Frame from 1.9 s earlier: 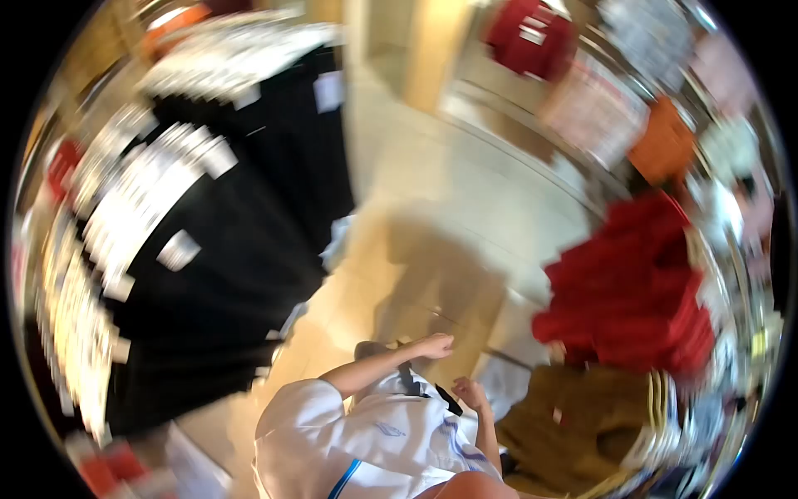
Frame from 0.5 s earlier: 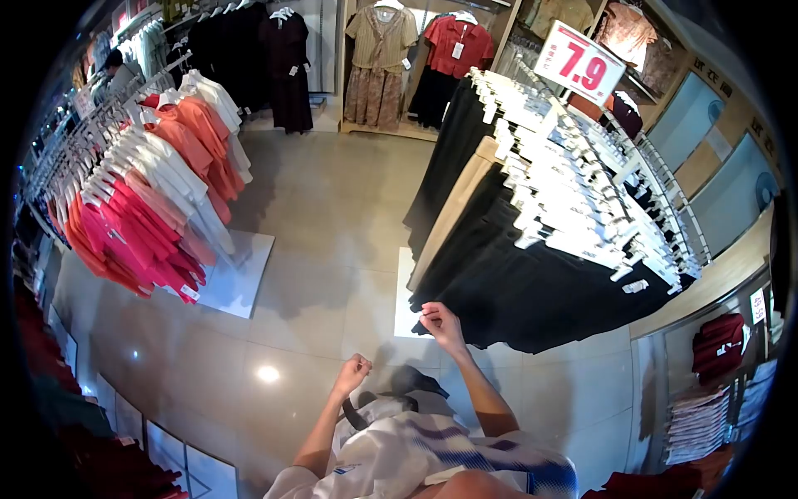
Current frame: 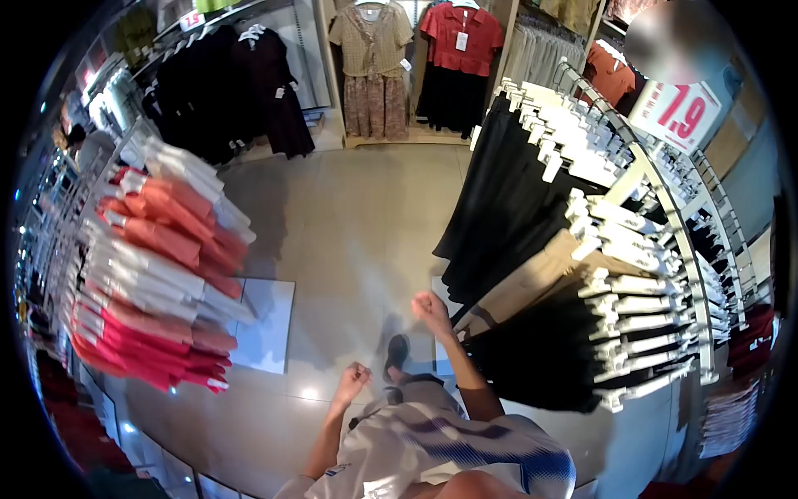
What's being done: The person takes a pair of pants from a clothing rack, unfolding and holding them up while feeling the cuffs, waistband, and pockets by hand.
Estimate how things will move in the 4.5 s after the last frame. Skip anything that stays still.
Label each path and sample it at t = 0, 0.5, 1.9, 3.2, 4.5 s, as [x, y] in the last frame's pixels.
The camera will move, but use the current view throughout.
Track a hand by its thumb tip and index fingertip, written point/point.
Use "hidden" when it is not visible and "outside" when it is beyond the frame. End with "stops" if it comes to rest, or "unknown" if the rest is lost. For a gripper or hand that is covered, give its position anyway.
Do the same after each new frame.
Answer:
light beige pants on a white clip hanger: hidden hidden [521, 126] [533, 154] [520, 159]
left hand: [368, 370]/[367, 371] [365, 240]/[364, 244] [486, 108]/[485, 112] [522, 143]/[527, 157] [547, 146]/[545, 156]
right hand: [416, 300]/[419, 299] [438, 136]/[454, 124] [496, 121]/[505, 136] [479, 134]/[481, 149] [456, 132]/[453, 136]

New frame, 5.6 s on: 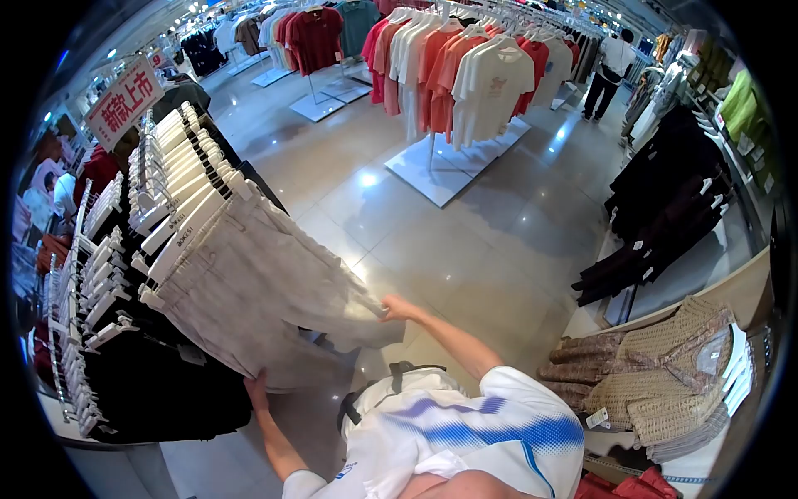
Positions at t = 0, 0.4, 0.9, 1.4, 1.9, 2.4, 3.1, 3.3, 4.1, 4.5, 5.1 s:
light beige pants on a white clip hanger: [264, 299] [270, 294] [266, 294] [255, 282] [254, 296] [259, 310] [265, 311] [254, 310] [263, 294] stops
left hand: [267, 369]/[258, 360] [265, 367]/[258, 361] [266, 370]/[263, 365] [261, 369]/[266, 370] [240, 370]/[243, 362] [212, 378]/[221, 369] [286, 376]/[277, 372] [341, 394]/[325, 363] [315, 365]/[314, 350] [297, 351]/[295, 341] [298, 359]/[322, 346]
right hand: [380, 319]/[383, 307] [404, 315]/[406, 306] [407, 315]/[410, 312] [375, 307]/[381, 313] [345, 289]/[337, 292] [394, 231]/[378, 234] [329, 307]/[320, 312] [303, 318]/[298, 320] [323, 298]/[310, 301] [350, 350]/[339, 348] [339, 346]/[341, 355]

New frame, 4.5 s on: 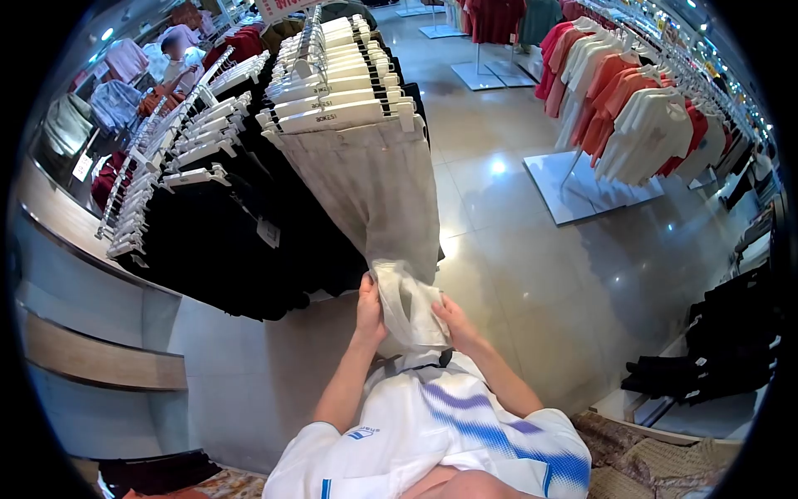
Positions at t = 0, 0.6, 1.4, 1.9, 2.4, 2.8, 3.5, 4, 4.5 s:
left hand: [381, 276]/[385, 266] [377, 284]/[406, 284] [399, 279]/[407, 282] [409, 274]/[410, 280] [388, 258]/[390, 255] [399, 250]/[414, 256] [410, 259]/[405, 266] [405, 286]/[402, 274] [384, 280]/[390, 274]
right hand: [434, 301]/[421, 295] [425, 292]/[421, 302] [426, 269]/[418, 268] [431, 274]/[426, 267] [461, 254]/[447, 256] [453, 265]/[445, 263] [436, 275]/[430, 268] [431, 274]/[425, 286] [450, 255]/[433, 256]

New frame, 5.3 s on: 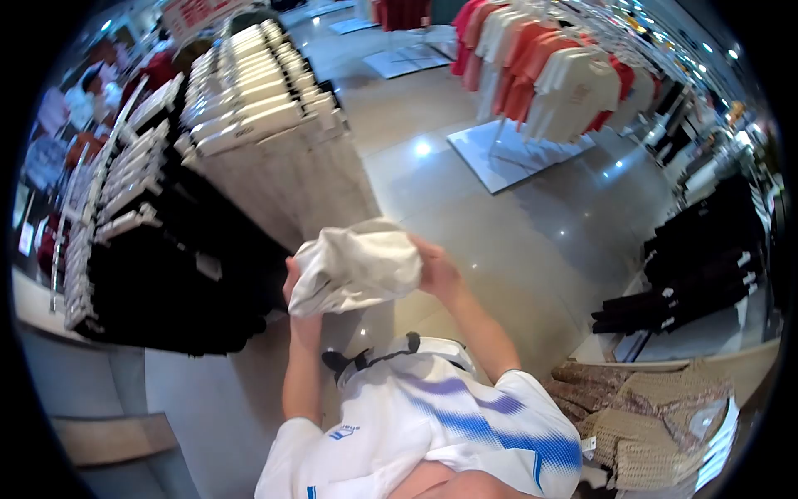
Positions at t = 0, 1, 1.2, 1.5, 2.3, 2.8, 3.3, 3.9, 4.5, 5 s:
left hand: [285, 257]/[320, 242] [311, 256]/[324, 246] [310, 252]/[325, 247] [304, 251]/[322, 250] [297, 269]/[313, 252] [298, 258]/[316, 250] [347, 282]/[340, 265] [314, 255]/[332, 246] [325, 273]/[336, 260] [307, 255]/[319, 248]
right hand: [410, 232]/[387, 234] [424, 222]/[396, 225] [419, 229]/[392, 231] [420, 227]/[397, 232] [426, 231]/[404, 229] [397, 266]/[384, 258] [403, 227]/[378, 232] [387, 254]/[384, 251] [402, 226]/[379, 229] [399, 238]/[377, 245]

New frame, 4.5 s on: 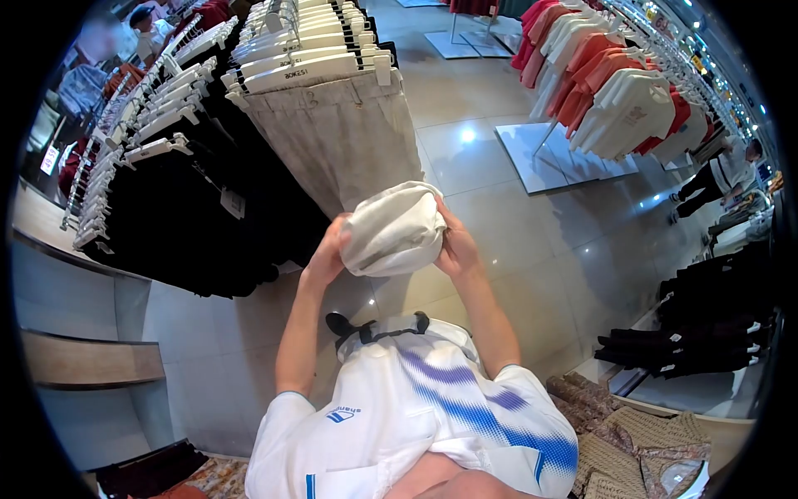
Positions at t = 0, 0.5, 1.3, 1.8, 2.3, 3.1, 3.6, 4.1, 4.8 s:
left hand: [352, 229]/[366, 219] [337, 208]/[351, 204] [320, 220]/[341, 212] [322, 221]/[341, 213] [352, 243]/[350, 236] [344, 245]/[344, 236] [343, 235]/[338, 234] [337, 246]/[333, 248] [363, 261]/[348, 269]
right hand: [441, 197]/[417, 196] [437, 209]/[412, 212] [421, 248]/[422, 225] [437, 219]/[432, 216] [438, 227]/[436, 221] [460, 220]/[464, 217] [458, 220]/[452, 215] [457, 236]/[463, 235] [438, 262]/[455, 264]

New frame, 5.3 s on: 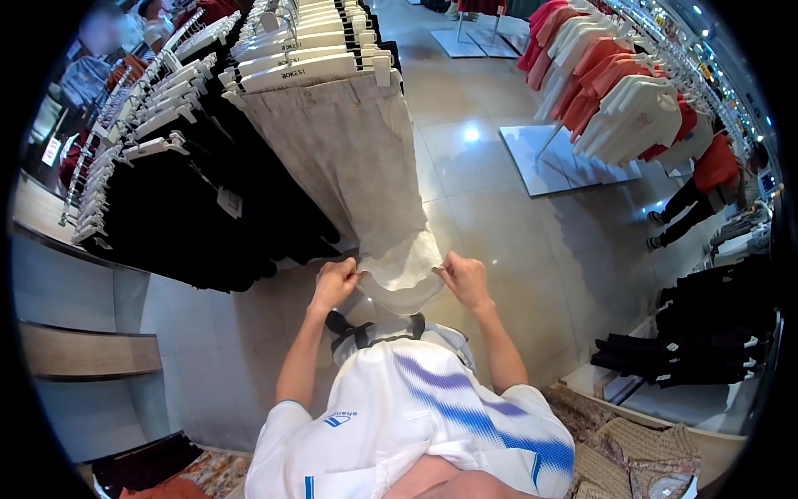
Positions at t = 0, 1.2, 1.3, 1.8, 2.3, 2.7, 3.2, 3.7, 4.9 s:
light beige pants on a white clip hanger: [357, 175] [335, 153] [322, 157] [301, 141] [302, 142] [315, 143] [325, 152] [327, 154] [337, 157]
left hand: [361, 270]/[349, 273] [376, 240]/[373, 242] [356, 189]/[352, 194] [357, 147]/[350, 150] [353, 137]/[346, 139] [361, 144]/[358, 139] [328, 163]/[305, 148] [314, 158]/[312, 159] [311, 203]/[308, 194]
right hand: [438, 266]/[449, 267] [365, 141]/[373, 141] [365, 143]/[370, 141] [360, 163]/[356, 160] [360, 152]/[347, 144] [359, 134]/[359, 129] [355, 152]/[354, 142] [362, 151]/[360, 138] [394, 118]/[396, 126]

